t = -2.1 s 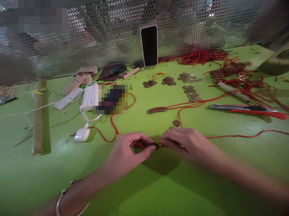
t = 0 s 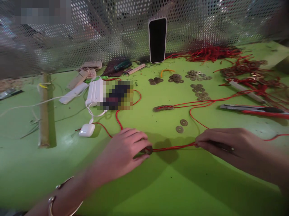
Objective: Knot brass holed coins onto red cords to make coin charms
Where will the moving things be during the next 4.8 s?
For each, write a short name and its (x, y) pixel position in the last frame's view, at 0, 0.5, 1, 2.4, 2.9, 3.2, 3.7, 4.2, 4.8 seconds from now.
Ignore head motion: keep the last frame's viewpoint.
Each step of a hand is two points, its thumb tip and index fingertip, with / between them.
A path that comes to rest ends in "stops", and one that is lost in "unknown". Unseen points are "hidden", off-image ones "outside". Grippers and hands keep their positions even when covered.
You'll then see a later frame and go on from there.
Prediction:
red cord charm with knotted coins: (149, 150) (145, 149) (145, 149) (145, 147) (143, 144) (143, 145) (143, 144) (143, 145) (146, 147)
left hand: (148, 154)/(152, 147) (145, 153)/(150, 148) (144, 153)/(150, 147) (146, 152)/(148, 144) (146, 151)/(147, 142) (146, 152)/(147, 143) (146, 151)/(148, 143) (145, 151)/(148, 143) (146, 150)/(150, 143)
right hand: (201, 144)/(196, 147) (251, 150)/(244, 146) unknown

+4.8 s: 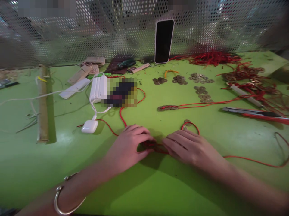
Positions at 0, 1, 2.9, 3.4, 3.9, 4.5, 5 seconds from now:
left hand: (150, 148)/(155, 141) (144, 148)/(151, 148) (152, 149)/(154, 143) (149, 149)/(153, 143) (147, 147)/(151, 137) (146, 147)/(153, 139) (150, 150)/(155, 140)
right hand: (168, 144)/(164, 144) (158, 144)/(158, 145) unknown

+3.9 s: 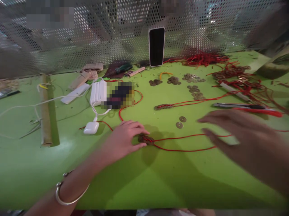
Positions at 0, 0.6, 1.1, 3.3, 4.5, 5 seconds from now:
red cord charm with knotted coins: (147, 140) (152, 142) (156, 144) (156, 148) (156, 146) (163, 143)
left hand: (146, 144)/(149, 134) (146, 144)/(152, 136) (149, 147)/(153, 137) (153, 147)/(156, 139) (154, 145)/(153, 138) (161, 158)/(161, 143)

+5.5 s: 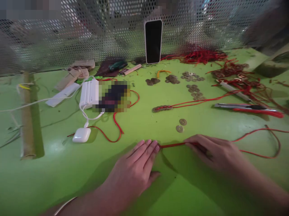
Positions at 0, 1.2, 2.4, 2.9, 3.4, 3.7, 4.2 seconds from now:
red cord charm with knotted coins: (163, 146) (138, 140) (133, 144) (133, 144) (133, 144) (133, 144) (136, 144)
brass holed coin: (183, 122) (183, 122) (183, 122) (181, 120) (181, 118) (184, 117) (246, 82)
left hand: (160, 170)/(159, 148) (133, 162)/(139, 143) (127, 93)/(117, 80) (123, 92)/(112, 83) (126, 91)/(113, 75) (164, 95)/(162, 87) (231, 125)/(227, 124)
right hand: (193, 145)/(188, 144) (267, 128)/(260, 124) (202, 120)/(193, 116) (185, 121)/(177, 117) (184, 122)/(179, 121) (187, 118)/(187, 118) (251, 81)/(249, 79)

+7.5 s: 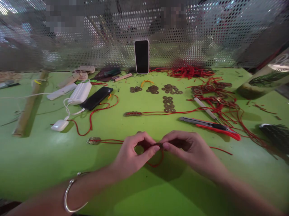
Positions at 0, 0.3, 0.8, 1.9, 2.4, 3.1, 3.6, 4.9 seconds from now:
red cord charm with knotted coins: (96, 141) (96, 141) (96, 141) (95, 141) (94, 142) (135, 140) (140, 139) (88, 143)
brass holed coin: (160, 145) (160, 146) (156, 145) (157, 147) (153, 144) (128, 139) (135, 134) (131, 136)
left hand: (159, 148)/(156, 150) (159, 150)/(155, 153) (158, 147)/(149, 149) (158, 150)/(149, 150) (154, 146)/(146, 148) (128, 138)/(125, 139) (133, 140)/(137, 130) (132, 141)/(134, 134)
right hand: (161, 150)/(157, 143) (161, 151)/(159, 145) (165, 142)/(162, 138) (173, 135)/(174, 133) (200, 110)/(199, 110) (202, 109)/(202, 109) (200, 112)/(197, 112) (140, 146)/(137, 144)

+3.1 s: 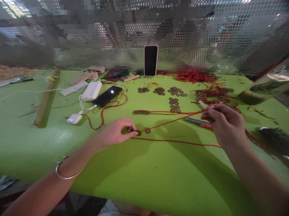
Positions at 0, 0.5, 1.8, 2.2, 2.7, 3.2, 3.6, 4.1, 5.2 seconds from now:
red cord charm with knotted coins: (144, 135) (149, 134) (100, 135) (100, 133) (105, 133) (104, 133) (105, 133) (105, 133) (107, 134)
brass holed coin: (138, 133) (143, 130) (142, 131) (140, 127) (143, 131) (144, 131) (144, 133) (143, 136) (143, 138)
left hand: (138, 133)/(135, 134) (142, 135)/(145, 126) (142, 135)/(144, 129) (141, 132)/(142, 126) (141, 134)/(143, 129) (141, 135)/(143, 128) (141, 135)/(143, 130) (142, 137)/(145, 133) (143, 142)/(145, 135)
right hand: (207, 110)/(207, 110) (205, 111)/(203, 112) (154, 137)/(150, 137) (159, 135)/(157, 133) (148, 134)/(145, 134) (150, 135)/(145, 133) (149, 138)/(142, 127) (148, 140)/(141, 137) (187, 130)/(182, 124)

